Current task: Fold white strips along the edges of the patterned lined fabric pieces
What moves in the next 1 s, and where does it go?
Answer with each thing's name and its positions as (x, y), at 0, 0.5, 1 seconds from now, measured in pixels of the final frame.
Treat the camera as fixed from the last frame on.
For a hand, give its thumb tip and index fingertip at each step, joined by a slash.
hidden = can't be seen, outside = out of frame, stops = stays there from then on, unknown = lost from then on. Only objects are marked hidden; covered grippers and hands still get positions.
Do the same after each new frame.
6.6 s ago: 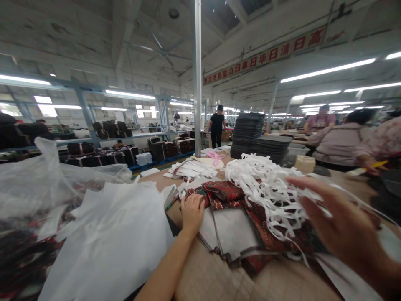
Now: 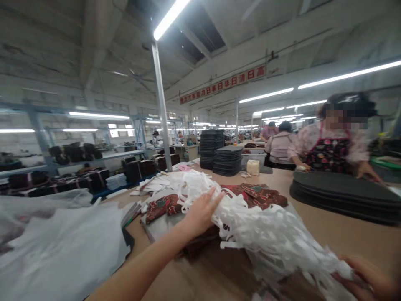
bundle of white strips: (247, 224) (231, 181) hidden
left hand: (215, 216)/(224, 195) (196, 173)/(201, 165) unknown

